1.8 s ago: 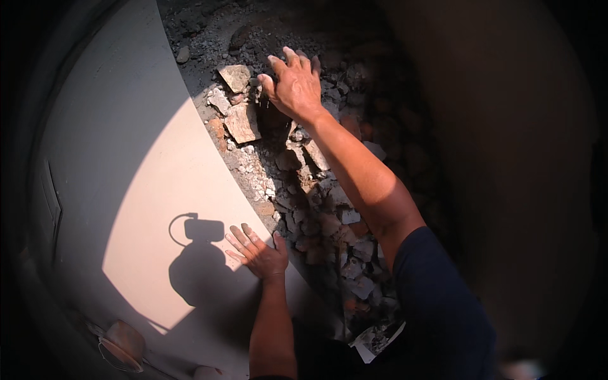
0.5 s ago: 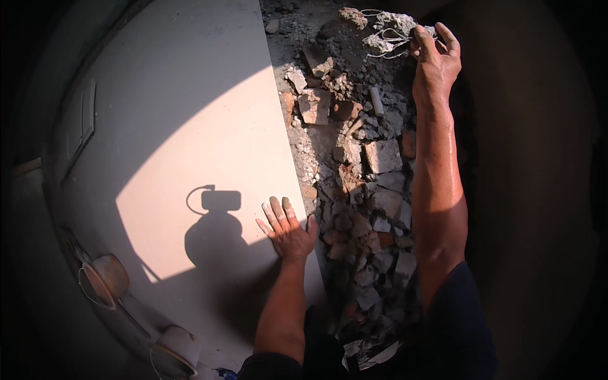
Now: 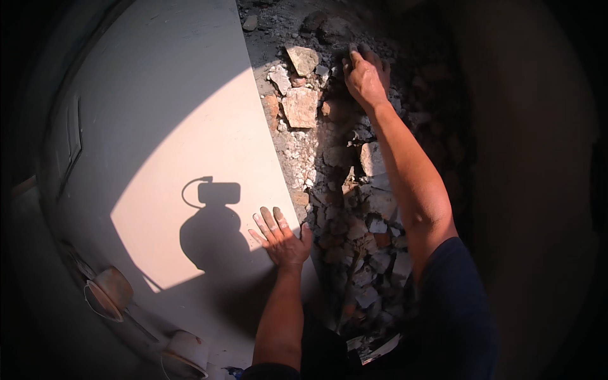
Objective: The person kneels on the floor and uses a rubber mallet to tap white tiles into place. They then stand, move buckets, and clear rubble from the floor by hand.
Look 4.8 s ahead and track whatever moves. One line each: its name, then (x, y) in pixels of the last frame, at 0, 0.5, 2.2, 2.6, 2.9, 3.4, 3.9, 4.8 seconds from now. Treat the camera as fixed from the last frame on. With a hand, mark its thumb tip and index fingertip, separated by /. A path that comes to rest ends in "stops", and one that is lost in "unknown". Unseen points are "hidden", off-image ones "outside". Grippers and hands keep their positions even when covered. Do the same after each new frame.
large gray concrete chunk: hidden hidden (422, 294) (422, 294) (422, 294) (423, 294) (373, 303) (365, 234)
small gray concrete chunk: hidden hidden (413, 319) (413, 319) (413, 319) (397, 306) (382, 291) (401, 292)
left hand: (304, 227)/(274, 209) (299, 227)/(269, 210) (305, 204)/(284, 203) (282, 193)/(257, 199) (293, 197)/(260, 189) (420, 293)/(430, 276) (368, 293)/(368, 283) (389, 260)/(386, 233)
right hand: (345, 65)/(352, 48) (412, 66)/(417, 48) unknown

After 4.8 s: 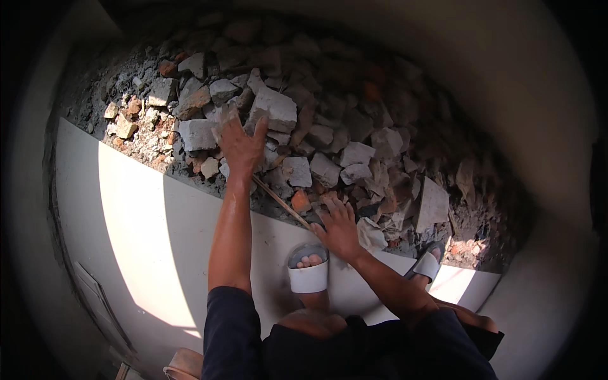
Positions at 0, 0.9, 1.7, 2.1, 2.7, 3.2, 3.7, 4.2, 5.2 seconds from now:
crumpled whitish bag scrap: (371, 235) (418, 205) (313, 226) (391, 224) (484, 204) hidden hidden hidden hidden
crumpled brown paper: (465, 179) (465, 179) (465, 179) (454, 162) (474, 217) (464, 248) hidden hidden hidden
flat broken tile piece: (432, 204) (432, 204) (432, 204) (432, 204) (432, 204) (432, 204) (432, 204) (432, 204) (443, 162)
black plastic and white paper scraps: hidden hidden (444, 246) (444, 246) (444, 246) (444, 246) (444, 246) (427, 259) (452, 225)
left hand: (261, 120)/(226, 110) (356, 251)/(357, 215) (289, 165)/(288, 173) (389, 189)/(376, 185) (477, 195)/(469, 195) (469, 198)/(462, 203) (433, 166)/(422, 163) (408, 217)/(407, 193) (423, 170)/(414, 162)
right hand: (316, 226)/(322, 211) (465, 180)/(468, 167) (408, 227)/(420, 203) (445, 172)/(455, 165) (458, 221)/(462, 209) (463, 259)/(465, 242) unknown

